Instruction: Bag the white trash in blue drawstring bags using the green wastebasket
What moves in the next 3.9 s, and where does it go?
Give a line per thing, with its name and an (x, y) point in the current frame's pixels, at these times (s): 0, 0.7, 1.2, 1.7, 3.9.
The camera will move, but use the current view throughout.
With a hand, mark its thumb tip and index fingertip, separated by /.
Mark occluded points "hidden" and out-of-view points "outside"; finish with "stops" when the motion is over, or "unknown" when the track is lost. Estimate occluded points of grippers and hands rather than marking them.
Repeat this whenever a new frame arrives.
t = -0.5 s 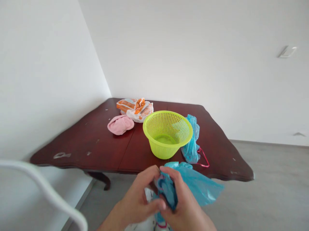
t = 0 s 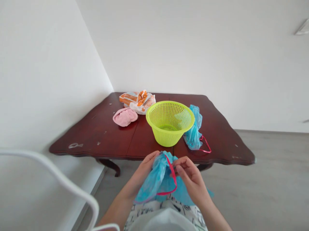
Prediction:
blue drawstring bag: (162, 181) (173, 189) (173, 178) (176, 181) (183, 92)
right hand: (176, 166)/(175, 168) (172, 166)/(170, 166) (197, 155)/(193, 165) (185, 159)/(186, 163) (234, 78)/(228, 102)

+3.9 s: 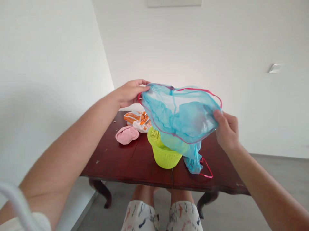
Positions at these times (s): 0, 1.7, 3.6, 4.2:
blue drawstring bag: (180, 117) (171, 149) (170, 139) (170, 138)
left hand: (151, 88)/(152, 85) (154, 132)/(151, 129) (150, 139)/(154, 133) (153, 143)/(153, 144)
right hand: (215, 110)/(216, 126) (196, 148)/(201, 143) (184, 131)/(184, 129) (182, 157)/(176, 158)

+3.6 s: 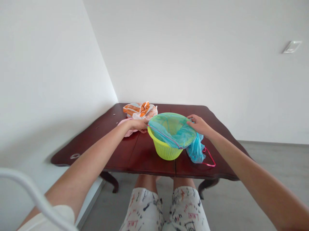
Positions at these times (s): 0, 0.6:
left hand: (150, 131)/(155, 125) (154, 136)/(154, 136)
right hand: (187, 122)/(186, 120) (185, 149)/(179, 150)

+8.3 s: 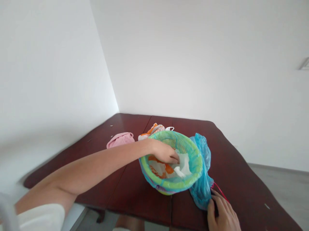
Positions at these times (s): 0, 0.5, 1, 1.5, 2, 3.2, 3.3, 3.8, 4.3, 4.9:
blue drawstring bag: (173, 160) (173, 160) (173, 160) (172, 158) (170, 160) (171, 162) (171, 162) (170, 159) (170, 154) (171, 151)
white and orange plastic bag: (169, 168) (176, 164) (172, 162) (167, 166) (167, 166) (167, 166) (167, 166) (167, 166) (167, 166) (161, 158)
left hand: (177, 163)/(177, 164) (185, 172)/(186, 179) (181, 169)/(174, 167) (152, 182)/(155, 175) (152, 177)/(159, 182) (143, 155)/(148, 155) (143, 156)/(146, 156) (136, 152)/(133, 155) (145, 135)/(143, 133) (151, 118)/(152, 118)
right hand: (209, 200)/(209, 194) (209, 199)/(209, 195) (210, 199)/(208, 195) (210, 199)/(209, 196) (195, 203)/(192, 197) (201, 175)/(198, 173) (205, 173)/(201, 172) (212, 158)/(206, 154) (205, 144)/(202, 143) (205, 123)/(206, 123)

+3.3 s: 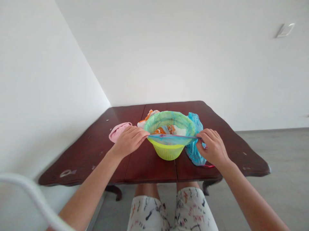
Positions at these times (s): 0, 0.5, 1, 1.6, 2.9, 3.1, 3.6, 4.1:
blue drawstring bag: (171, 132) (169, 131) (169, 128) (169, 125) (159, 111) (159, 112) (159, 114) (160, 114)
white and orange plastic bag: (168, 132) (168, 132) (168, 132) (162, 127) (157, 113) (157, 114) (158, 115) (159, 116)
left hand: (145, 136)/(148, 135) (139, 135)/(136, 137) (144, 119)/(142, 118) (147, 102)/(147, 102) (163, 108)/(164, 108) (163, 110)/(165, 107) (165, 110)/(160, 110) (167, 112)/(166, 113)
right hand: (199, 139)/(195, 138) (203, 126)/(198, 124) (197, 116)/(195, 117) (195, 98)/(196, 98) (169, 112)/(163, 112) (167, 111)/(160, 110) (167, 114)/(162, 107) (169, 110)/(165, 110)

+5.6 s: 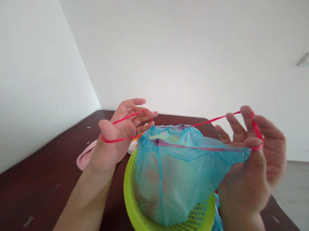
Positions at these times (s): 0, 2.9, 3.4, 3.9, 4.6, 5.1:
blue drawstring bag: (175, 170) (189, 175) (172, 211) (179, 201) (179, 203) (175, 198)
right hand: (243, 134)/(257, 118) outside/(153, 217) unknown

